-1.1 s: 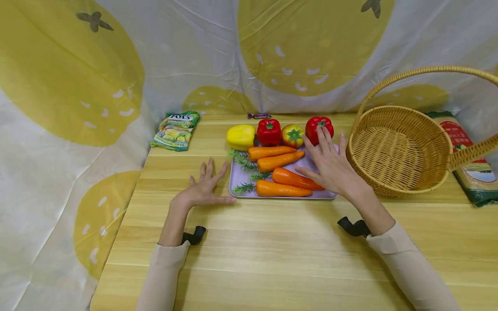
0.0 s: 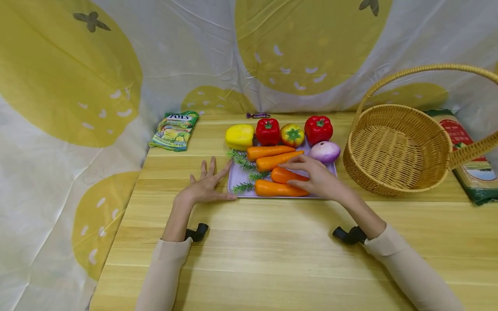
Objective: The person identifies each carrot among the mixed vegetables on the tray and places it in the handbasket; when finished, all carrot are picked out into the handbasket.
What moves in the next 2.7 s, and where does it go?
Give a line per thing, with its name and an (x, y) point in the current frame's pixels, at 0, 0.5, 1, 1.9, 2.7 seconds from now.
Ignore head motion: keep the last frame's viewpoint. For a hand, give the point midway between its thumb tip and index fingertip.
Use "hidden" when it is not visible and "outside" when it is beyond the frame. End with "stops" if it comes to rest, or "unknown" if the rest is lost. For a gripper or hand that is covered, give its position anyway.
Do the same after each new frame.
orange carrot with green leaves: (279, 189) (275, 188) (274, 190) (339, 154) (411, 130)
right hand: (278, 176) (257, 188) (256, 191) (325, 152) (388, 116)

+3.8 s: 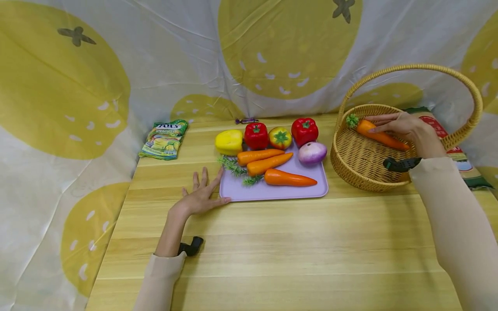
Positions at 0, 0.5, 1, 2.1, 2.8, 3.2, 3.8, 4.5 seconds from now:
right hand: (362, 124) (361, 123) (361, 123) (382, 111) (302, 154) (277, 169) (268, 176) (267, 179)

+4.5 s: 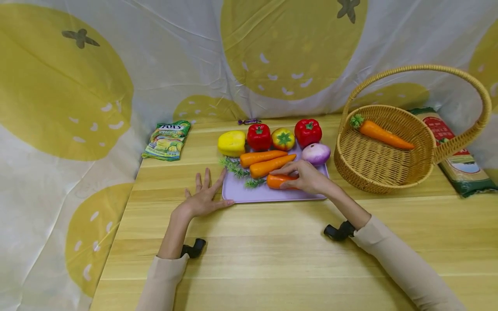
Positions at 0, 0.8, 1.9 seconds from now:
dark orange carrot with green leaves: (289, 181) (295, 174) (386, 124)
right hand: (270, 180) (279, 172) (371, 116)

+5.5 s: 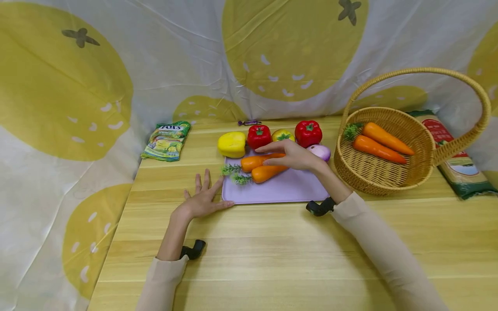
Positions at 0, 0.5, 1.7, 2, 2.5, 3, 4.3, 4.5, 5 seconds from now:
orange carrot with green leaves: (261, 162) (261, 161) (264, 160) (265, 158) (294, 141) (354, 127) (386, 148) (385, 150) (380, 157)
right hand: (255, 158) (245, 162) (247, 161) (249, 160) (278, 143) (339, 123) (364, 139) (361, 142) (358, 150)

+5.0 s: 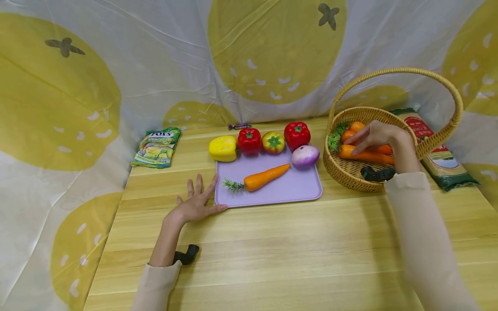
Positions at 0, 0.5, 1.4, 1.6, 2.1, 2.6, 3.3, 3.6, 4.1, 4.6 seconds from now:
right hand: (345, 149) (346, 148) (348, 148) (349, 148) (353, 135) (320, 142) (250, 176) (245, 182) stops

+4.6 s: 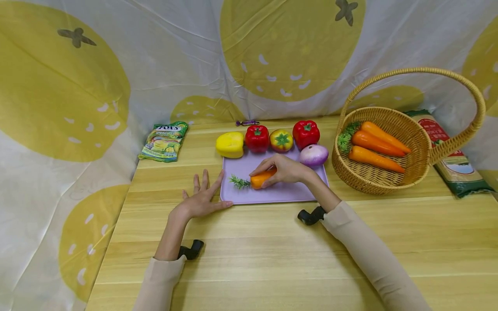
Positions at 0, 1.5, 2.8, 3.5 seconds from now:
orange carrot with green leaves: (270, 176) (330, 143) (379, 144) (377, 153)
right hand: (251, 182) (313, 142) (357, 136) (357, 144)

